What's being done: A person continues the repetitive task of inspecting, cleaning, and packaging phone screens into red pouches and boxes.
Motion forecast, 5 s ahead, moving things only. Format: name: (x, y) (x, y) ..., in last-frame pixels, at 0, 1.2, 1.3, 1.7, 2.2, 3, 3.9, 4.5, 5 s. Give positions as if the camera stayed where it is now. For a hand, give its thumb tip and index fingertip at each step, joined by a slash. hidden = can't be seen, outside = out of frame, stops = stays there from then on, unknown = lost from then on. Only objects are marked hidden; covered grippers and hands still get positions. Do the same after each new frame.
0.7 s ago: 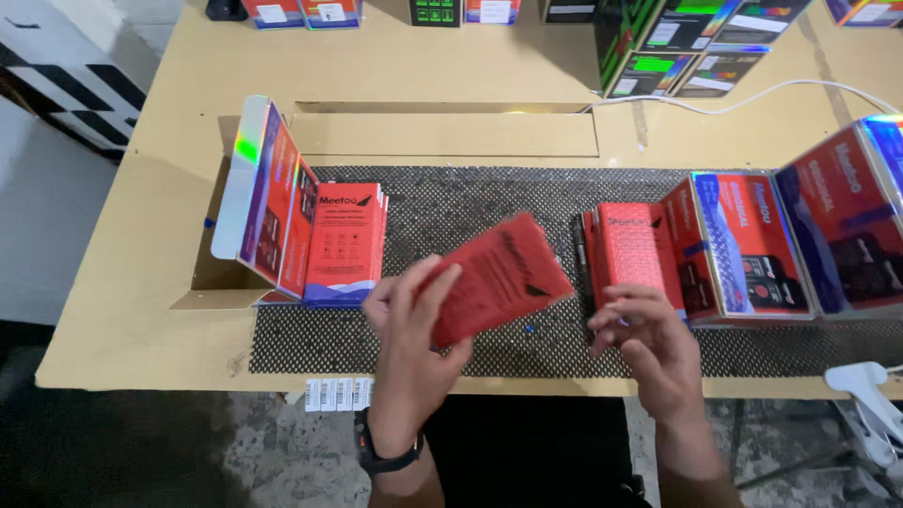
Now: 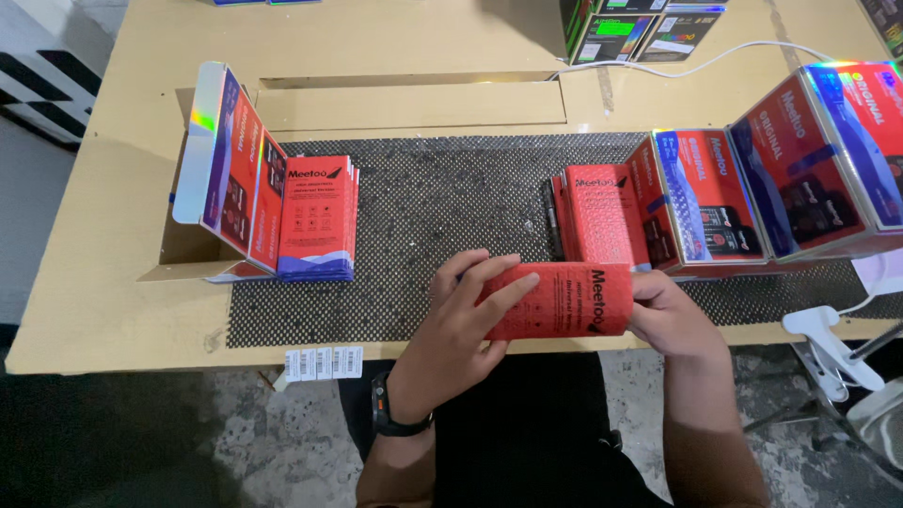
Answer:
red Meetoo bubble pouch: (553, 301) (471, 254) stops
phone screen with orange flex cable: hidden (601, 298) (585, 294) (492, 218) (494, 217) (493, 241) (458, 222) (457, 219) (474, 221)
left hand: (504, 334)/(537, 278) (480, 279)/(542, 251) (538, 329)/(572, 315) (500, 280)/(500, 232) (496, 281)/(513, 260) (497, 296)/(512, 261) (479, 271)/(471, 224) (488, 272)/(480, 236) (464, 271)/(473, 224)
right hand: (592, 298)/(588, 312) (654, 258)/(648, 271) (614, 245)/(622, 265) (522, 253)/(522, 227) (503, 241)/(515, 232) (485, 259)/(498, 256) (469, 254)/(480, 254) (478, 257)/(485, 249) (488, 270)/(518, 223)

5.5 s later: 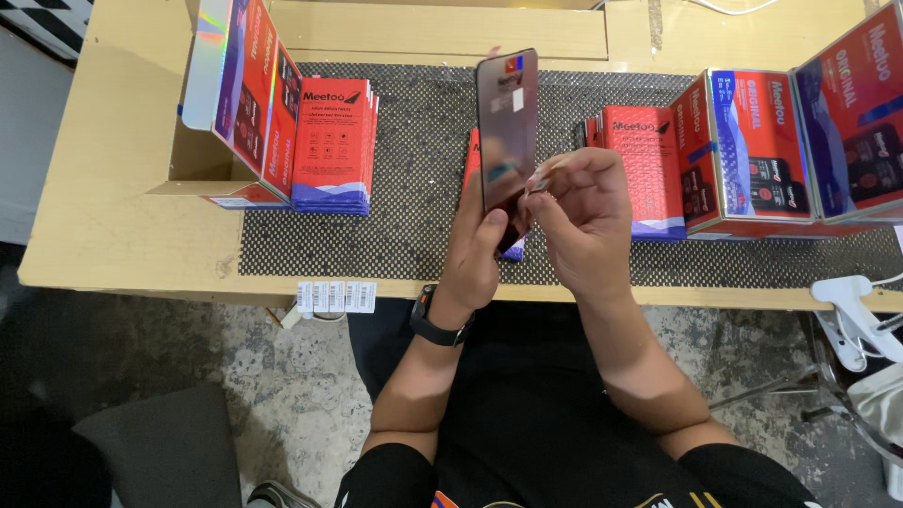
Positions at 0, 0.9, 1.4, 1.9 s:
phone screen with orange flex cable: (508, 148) (481, 138) (498, 128) (519, 94)
left hand: (499, 208)/(516, 166) (506, 269)/(499, 175) (513, 235)/(513, 147) (520, 194)/(567, 125)
right hand: (527, 195)/(566, 165) (512, 254)/(507, 256) (555, 233)/(539, 248) (514, 217)/(527, 245)

